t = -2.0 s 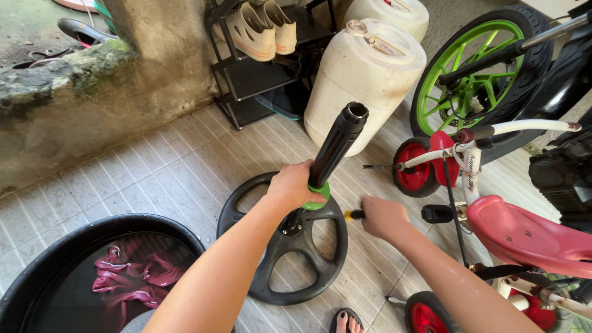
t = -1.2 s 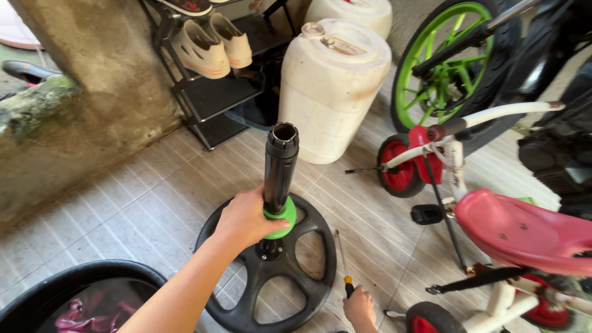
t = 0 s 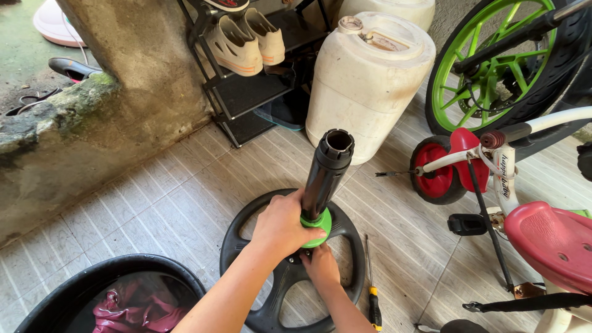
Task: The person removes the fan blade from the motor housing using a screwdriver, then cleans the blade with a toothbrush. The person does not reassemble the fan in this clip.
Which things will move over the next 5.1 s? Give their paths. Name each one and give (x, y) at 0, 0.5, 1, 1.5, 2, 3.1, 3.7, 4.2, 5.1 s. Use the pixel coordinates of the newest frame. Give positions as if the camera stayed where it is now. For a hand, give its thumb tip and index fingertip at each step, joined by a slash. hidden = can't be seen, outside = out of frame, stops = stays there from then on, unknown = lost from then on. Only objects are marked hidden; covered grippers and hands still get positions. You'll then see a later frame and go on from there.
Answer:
black fan stand with green collar and round base: (311, 228) (311, 228) (310, 226) (312, 225) (310, 224) (312, 223) (312, 221) (313, 221) (310, 214)
left hand: (321, 236)/(312, 203) (322, 237)/(312, 200) (321, 235)/(314, 199) (324, 233)/(318, 194) (322, 233)/(315, 190) (321, 235)/(316, 197) (321, 234)/(315, 192) (322, 233)/(317, 194) (316, 231)/(307, 198)
right hand: (304, 258)/(310, 245) (306, 256)/(312, 241) (304, 256)/(314, 248) (305, 255)/(308, 244) (306, 252)/(308, 243) (303, 257)/(310, 244) (306, 258)/(307, 244) (328, 250)/(328, 248) (387, 290)/(388, 286)

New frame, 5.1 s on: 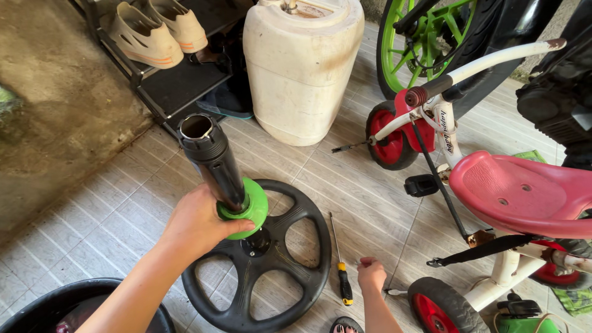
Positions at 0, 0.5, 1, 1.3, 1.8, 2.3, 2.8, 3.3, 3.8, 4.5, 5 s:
yellow and black screwdriver: (341, 265) (341, 265) (348, 263) (294, 288) (240, 286) (240, 280) (228, 285) (222, 285) (213, 278) (215, 270) (215, 275)
left hand: (250, 228)/(239, 194) (253, 227)/(242, 197) (253, 231)/(242, 194) (256, 228)/(246, 189) (260, 222)/(248, 182) stops
right hand: (361, 265)/(362, 261) (344, 277)/(360, 279) (362, 266)/(374, 270) (339, 268)/(349, 264) (286, 258)/(303, 250) (283, 253)/(300, 246) (274, 260)/(289, 248) (271, 262)/(284, 247) (257, 253)/(280, 233) (250, 242)/(271, 221) (264, 237)/(277, 222)

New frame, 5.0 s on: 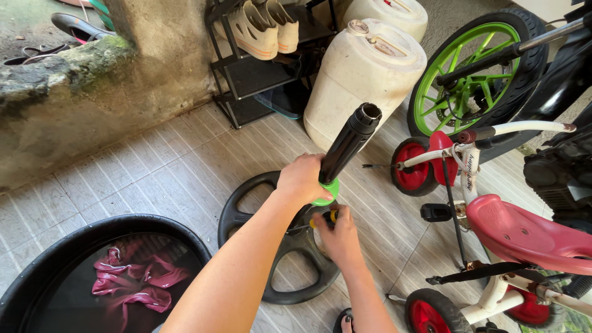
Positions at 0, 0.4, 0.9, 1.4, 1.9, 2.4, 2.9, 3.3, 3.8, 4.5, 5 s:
right hand: (323, 214)/(333, 206) (332, 218)/(333, 202) (329, 216)/(337, 203) (330, 215)/(341, 203) (333, 218)/(342, 202) (328, 218)/(335, 202) (330, 216)/(337, 201) (327, 217)/(334, 205) (326, 218)/(340, 208) (337, 221)/(345, 215) (328, 224)/(338, 200)

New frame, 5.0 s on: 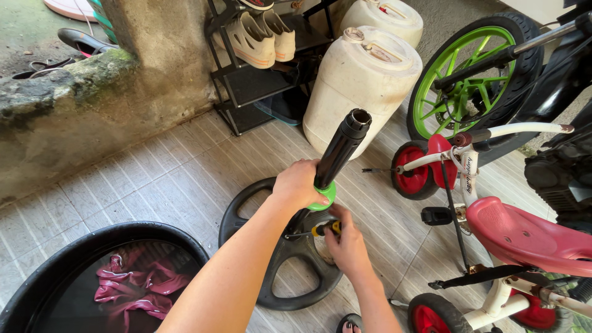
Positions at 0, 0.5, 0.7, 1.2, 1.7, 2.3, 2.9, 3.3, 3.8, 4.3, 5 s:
yellow and black screwdriver: (314, 231) (323, 236) (328, 242) (384, 256) (383, 286) (377, 287) stops
right hand: (325, 229)/(335, 206) (340, 244)/(332, 227) (334, 246)/(343, 236) (388, 267)/(391, 259) (379, 303)/(393, 296) (330, 265)/(335, 263) (285, 242)/(292, 245) (287, 239)/(295, 241) (278, 240)/(290, 237) (279, 236)/(296, 238) (281, 237)/(295, 239)

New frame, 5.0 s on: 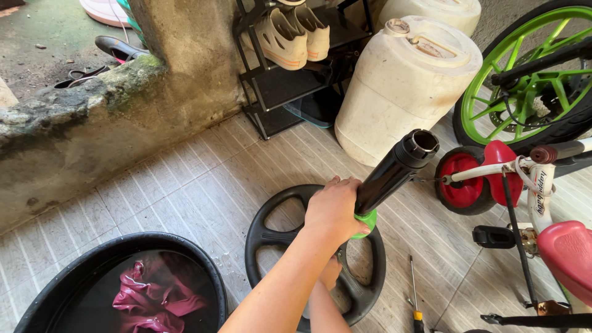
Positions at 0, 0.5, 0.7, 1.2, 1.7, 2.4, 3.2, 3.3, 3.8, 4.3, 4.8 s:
black fan stand with green collar and round base: (356, 222) (356, 222) (355, 222) (355, 221) (355, 221) (356, 222) (356, 222) (356, 222) (356, 223) (351, 222) (357, 209)
small silver screw: hidden hidden hidden hidden hidden hidden hidden hidden hidden (386, 296) (398, 312)
left hand: (364, 231)/(359, 192) (364, 231)/(358, 192) (365, 231)/(359, 191) (363, 231)/(359, 191) (364, 232)/(358, 192) (363, 232)/(357, 191) (364, 231)/(359, 191) (364, 232)/(359, 191) (364, 232)/(359, 192) (362, 229)/(354, 195) (372, 212)/(356, 189)
right hand: (308, 248)/(324, 249) (309, 249)/(323, 250) (307, 251)/(321, 250) (315, 253)/(324, 255) (316, 252)/(326, 253) (315, 249)/(324, 254) (316, 253)/(324, 256) (314, 252)/(322, 255) (314, 255)/(320, 251) (379, 287)/(386, 293) (397, 315)/(400, 310)

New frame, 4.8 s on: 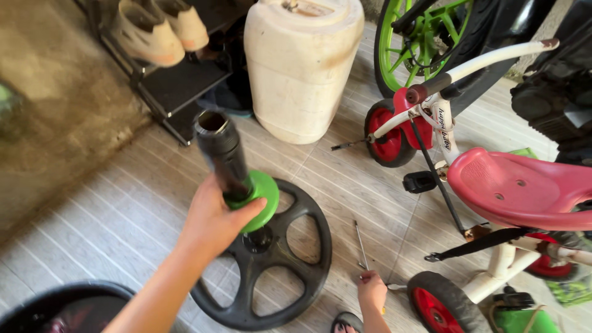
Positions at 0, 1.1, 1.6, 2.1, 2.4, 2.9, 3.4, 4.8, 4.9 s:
yellow and black screwdriver: (367, 271) (367, 271) (373, 266) (337, 232) (295, 257) (273, 259) (257, 256) (241, 259) (246, 256)
black fan stand with green collar and round base: (249, 203) (239, 202) (241, 207) (237, 211) (241, 209) (242, 212) stops
left hand: (263, 202)/(246, 181) (249, 192)/(243, 174) (249, 203)/(250, 183) (251, 203)/(249, 182) (255, 190)/(239, 170) (253, 191)/(241, 173) (254, 193)/(244, 177) stops
right hand: (362, 279)/(364, 274) (346, 268)/(361, 267) (368, 280)/(386, 287) (353, 226)/(358, 225) (312, 229)/(322, 223) (294, 231)/(306, 225) (281, 232)/(291, 222) (274, 226)/(268, 214) (278, 233)/(272, 215)

